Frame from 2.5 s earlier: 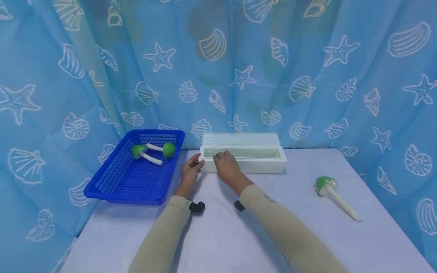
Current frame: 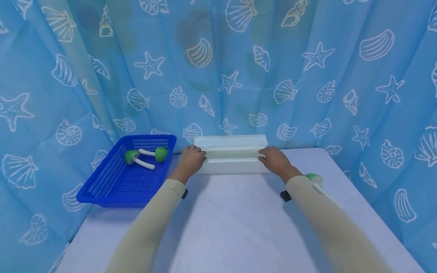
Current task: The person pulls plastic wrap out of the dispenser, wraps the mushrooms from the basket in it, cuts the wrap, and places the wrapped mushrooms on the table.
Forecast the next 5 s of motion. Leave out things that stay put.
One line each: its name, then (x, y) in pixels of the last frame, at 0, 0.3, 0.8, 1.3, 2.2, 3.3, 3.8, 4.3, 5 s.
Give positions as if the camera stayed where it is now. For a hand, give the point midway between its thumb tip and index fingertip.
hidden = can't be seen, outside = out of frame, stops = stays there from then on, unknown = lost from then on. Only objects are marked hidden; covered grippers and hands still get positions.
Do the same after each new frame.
clear plastic wrap sheet: hidden hidden (230, 154) (230, 153) (231, 153) (230, 150) (231, 150) (230, 148) (230, 144)
left hand: (210, 155) (212, 156) (212, 153) (214, 154) (208, 153) (207, 148) (205, 147) (204, 143) (203, 134)
right hand: (261, 155) (254, 155) (255, 152) (256, 151) (259, 153) (260, 149) (263, 147) (264, 142) (264, 135)

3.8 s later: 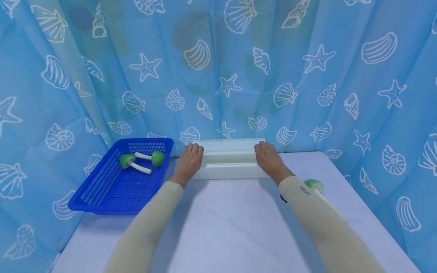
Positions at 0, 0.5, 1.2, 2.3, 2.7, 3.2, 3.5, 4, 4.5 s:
white plastic wrap dispenser: (229, 162) (229, 162) (230, 160) (230, 164) (230, 165) (229, 168) stops
clear plastic wrap sheet: (229, 154) (229, 152) (228, 148) (229, 151) (229, 148) (228, 146) (228, 148) (229, 161) (227, 166)
left hand: (203, 151) (202, 147) (201, 137) (202, 140) (199, 135) (197, 132) (198, 134) (201, 149) (201, 157)
right hand: (262, 151) (263, 146) (263, 139) (265, 141) (265, 135) (264, 132) (265, 134) (265, 156) (261, 163)

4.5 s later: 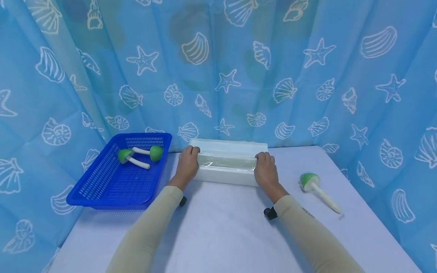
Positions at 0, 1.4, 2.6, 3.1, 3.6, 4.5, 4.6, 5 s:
clear plastic wrap sheet: (227, 162) (227, 148) (226, 137) (226, 132) (226, 130) stops
left hand: (201, 152) (200, 141) (196, 122) (196, 115) (195, 110) (192, 104) stops
right hand: (260, 158) (259, 143) (260, 123) (260, 117) (263, 111) (264, 102) stops

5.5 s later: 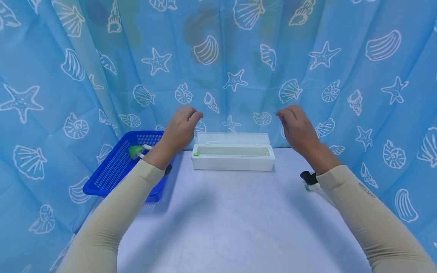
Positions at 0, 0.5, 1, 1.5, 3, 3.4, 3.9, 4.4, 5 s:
clear plastic wrap sheet: (237, 133) (238, 153) (239, 178) (245, 187) (236, 191) stops
left hand: (203, 117) (206, 154) (210, 196) (223, 212) (206, 219) (203, 207) (192, 169) (172, 150) (157, 150)
right hand: (280, 117) (284, 152) (283, 193) (289, 200) (272, 223) (272, 191) (275, 154) (272, 148) (272, 149)

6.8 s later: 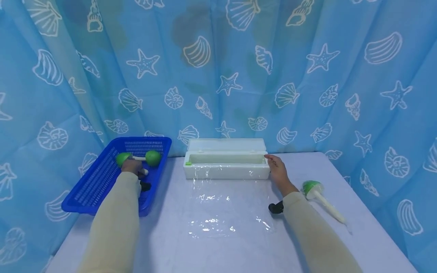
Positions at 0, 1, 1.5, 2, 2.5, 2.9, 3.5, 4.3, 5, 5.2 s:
green-capped mushroom with white stem: (130, 163) (134, 141) (150, 144) (175, 147) (201, 159) (221, 179) (235, 198) (239, 209) stops
left hand: (147, 164) (142, 144) (155, 144) (178, 147) (202, 158) (219, 177) (230, 196) (233, 207) (230, 209) (230, 210)

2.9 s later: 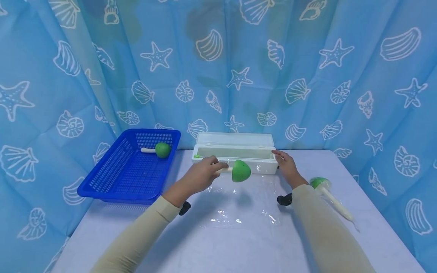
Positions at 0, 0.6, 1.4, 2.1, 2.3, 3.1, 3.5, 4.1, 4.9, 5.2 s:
green-capped mushroom with white stem: (232, 171) (244, 190) (247, 202) stops
left hand: (227, 170) (237, 190) (241, 200) (237, 202) (237, 203) (236, 202) (234, 200) (219, 205) (206, 221) (206, 222)

